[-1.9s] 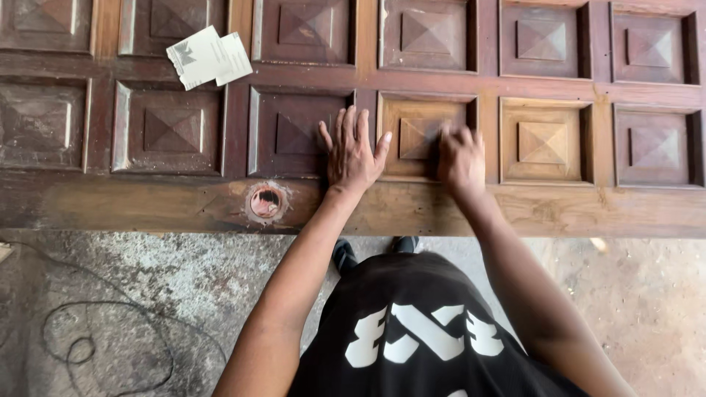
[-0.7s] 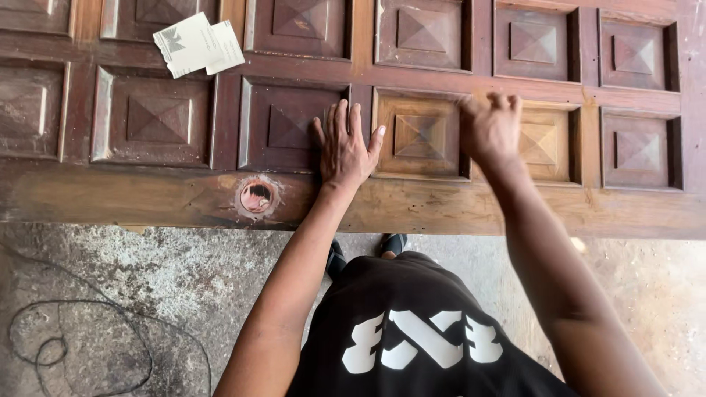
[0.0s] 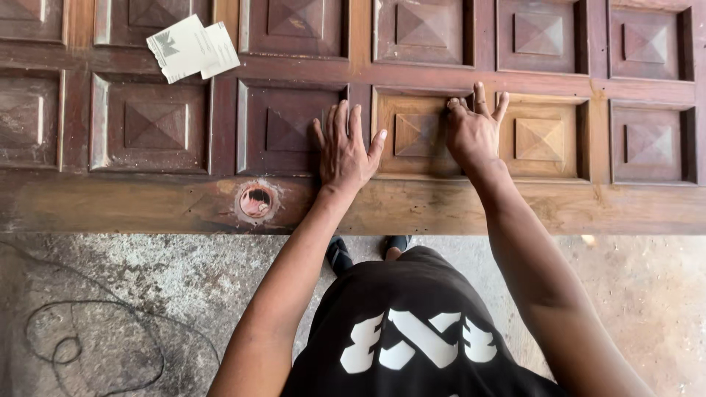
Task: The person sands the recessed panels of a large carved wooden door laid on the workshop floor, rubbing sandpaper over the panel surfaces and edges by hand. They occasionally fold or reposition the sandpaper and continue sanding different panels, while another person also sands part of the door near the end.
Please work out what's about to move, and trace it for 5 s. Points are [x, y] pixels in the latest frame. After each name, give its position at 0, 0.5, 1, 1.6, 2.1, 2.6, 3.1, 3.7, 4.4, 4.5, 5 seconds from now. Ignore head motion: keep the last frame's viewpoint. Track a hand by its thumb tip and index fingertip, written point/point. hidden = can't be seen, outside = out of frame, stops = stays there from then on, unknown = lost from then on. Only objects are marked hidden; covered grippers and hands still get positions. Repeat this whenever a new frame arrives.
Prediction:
small folded piece of sandpaper: [455, 105] [452, 130] [449, 155] [470, 148] [474, 152] [482, 152] [455, 137] [452, 136] [452, 112] [453, 148] hidden
right hand: [457, 125]/[454, 113] [456, 152]/[444, 136] [442, 159]/[450, 136] [477, 152]/[495, 149] [470, 159]/[483, 159] [467, 153]/[468, 141] [451, 143]/[451, 142] [446, 141]/[450, 138] [458, 124]/[461, 114] [449, 151]/[449, 132] [452, 140]/[453, 122]

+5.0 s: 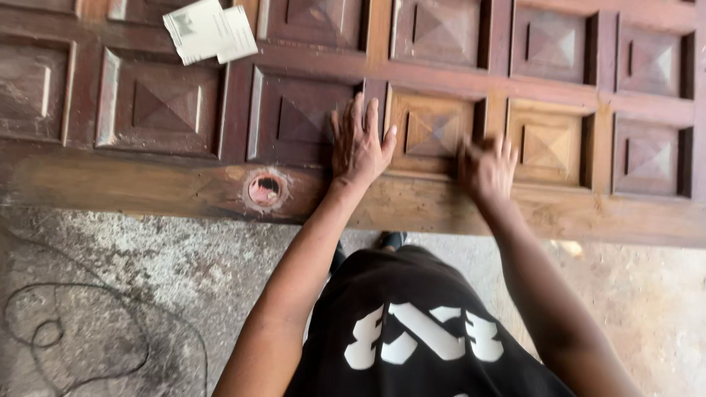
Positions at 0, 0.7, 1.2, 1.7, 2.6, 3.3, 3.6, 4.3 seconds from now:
small folded piece of sandpaper: hidden hidden [470, 118] [449, 138] [439, 141] [433, 124] [441, 118] [416, 115]
right hand: [460, 143]/[462, 125] [463, 134]/[469, 122] [462, 145]/[462, 146] [445, 139]/[444, 125] [433, 146]/[435, 129] [430, 128]/[425, 112] [433, 130]/[429, 116] [430, 138]/[426, 123]

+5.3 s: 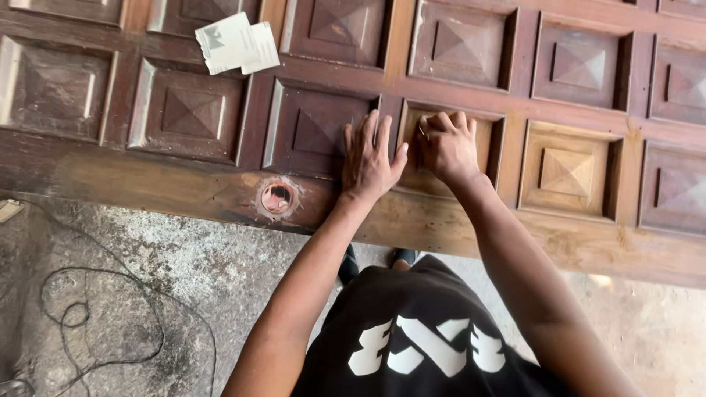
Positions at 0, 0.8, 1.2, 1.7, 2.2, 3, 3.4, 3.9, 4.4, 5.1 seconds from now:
small folded piece of sandpaper: [421, 130] [456, 151] [452, 163] [395, 157] [408, 161] [430, 167] [426, 157] [420, 145] [446, 186] [417, 159]
left hand: [404, 145]/[386, 115] [397, 145]/[383, 114] [399, 146]/[383, 112] [384, 133]/[366, 104] [384, 168]/[345, 162] [372, 167]/[336, 166] [371, 164]/[333, 161] [411, 175]/[392, 157] [467, 216]/[446, 164] [423, 174]/[427, 145]
right hand: [434, 147]/[432, 130] [447, 167]/[440, 145] [440, 175]/[433, 154] [426, 177]/[413, 169] [422, 180]/[403, 170] [426, 176]/[410, 164] [419, 164]/[409, 157] [428, 166]/[420, 145] [468, 169]/[442, 172] [464, 142]/[475, 129]

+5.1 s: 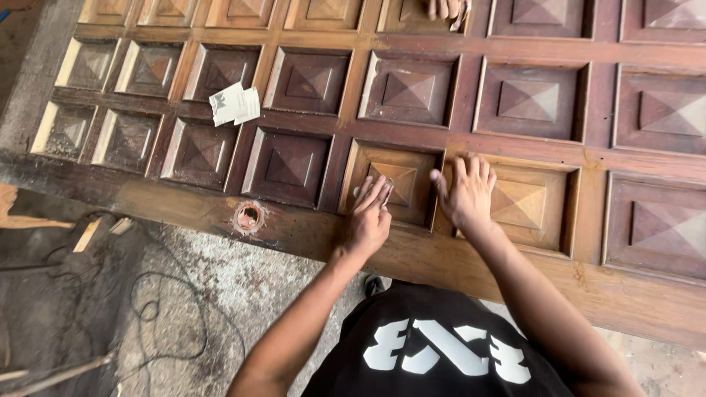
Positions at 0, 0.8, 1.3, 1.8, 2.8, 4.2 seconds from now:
small folded piece of sandpaper: [382, 192] hidden hidden hidden [414, 184] [416, 203]
left hand: [388, 205]/[391, 180] [407, 192]/[406, 178] [415, 186]/[413, 173] [414, 185]/[415, 173] [423, 193]/[419, 185] [429, 208]/[418, 214]
right hand: [431, 177]/[447, 165] [431, 171]/[443, 143] [433, 169]/[445, 141] [434, 169]/[445, 144] [436, 166]/[443, 142] [448, 170]/[448, 142]

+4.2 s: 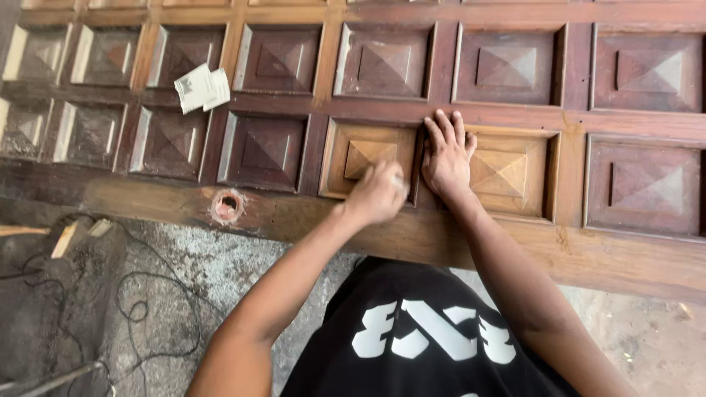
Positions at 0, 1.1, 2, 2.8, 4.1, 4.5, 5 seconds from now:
small folded piece of sandpaper: [398, 181] [396, 217] [436, 126] hidden [424, 196] [428, 216] hidden
left hand: [411, 185]/[401, 192] [386, 198]/[389, 202] [362, 146]/[331, 127] [369, 144]/[334, 126] [365, 139]/[335, 121] [375, 154]/[348, 115] [339, 143]/[306, 116]
right hand: [428, 144]/[427, 115] [411, 210]/[403, 185] [452, 170]/[425, 152] [458, 188]/[432, 187] [413, 201]/[410, 198] [421, 224]/[409, 206] [406, 222]/[394, 205]

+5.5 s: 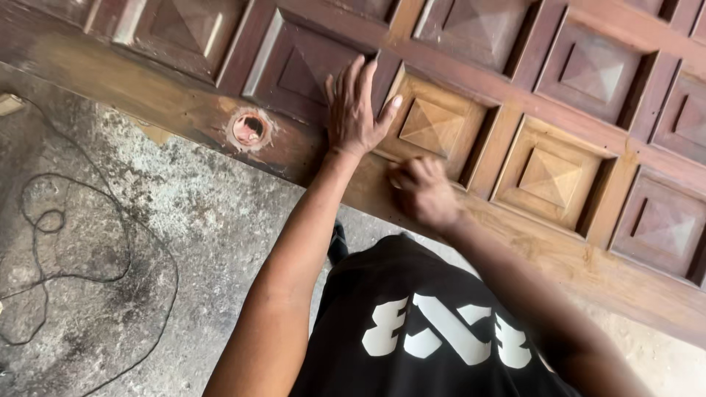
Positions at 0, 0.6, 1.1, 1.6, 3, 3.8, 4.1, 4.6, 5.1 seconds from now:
small folded piece of sandpaper: hidden hidden hidden hidden [411, 172] [398, 171] [399, 173] [400, 174] [408, 148]
left hand: [398, 97]/[370, 59] [385, 86]/[357, 58] [391, 87]/[360, 58] [395, 88]/[360, 54] [423, 174]/[428, 160] [420, 180]/[414, 175] [429, 189]/[426, 185] [424, 181]/[419, 178] [403, 148]/[401, 142]
right hand: [417, 199]/[402, 174] [435, 197]/[420, 180] [432, 173]/[423, 166] [438, 151]/[430, 145] [460, 219]/[471, 196] [510, 198]/[529, 185] [514, 201]/[532, 186] [512, 203]/[532, 185] [513, 207]/[531, 188]

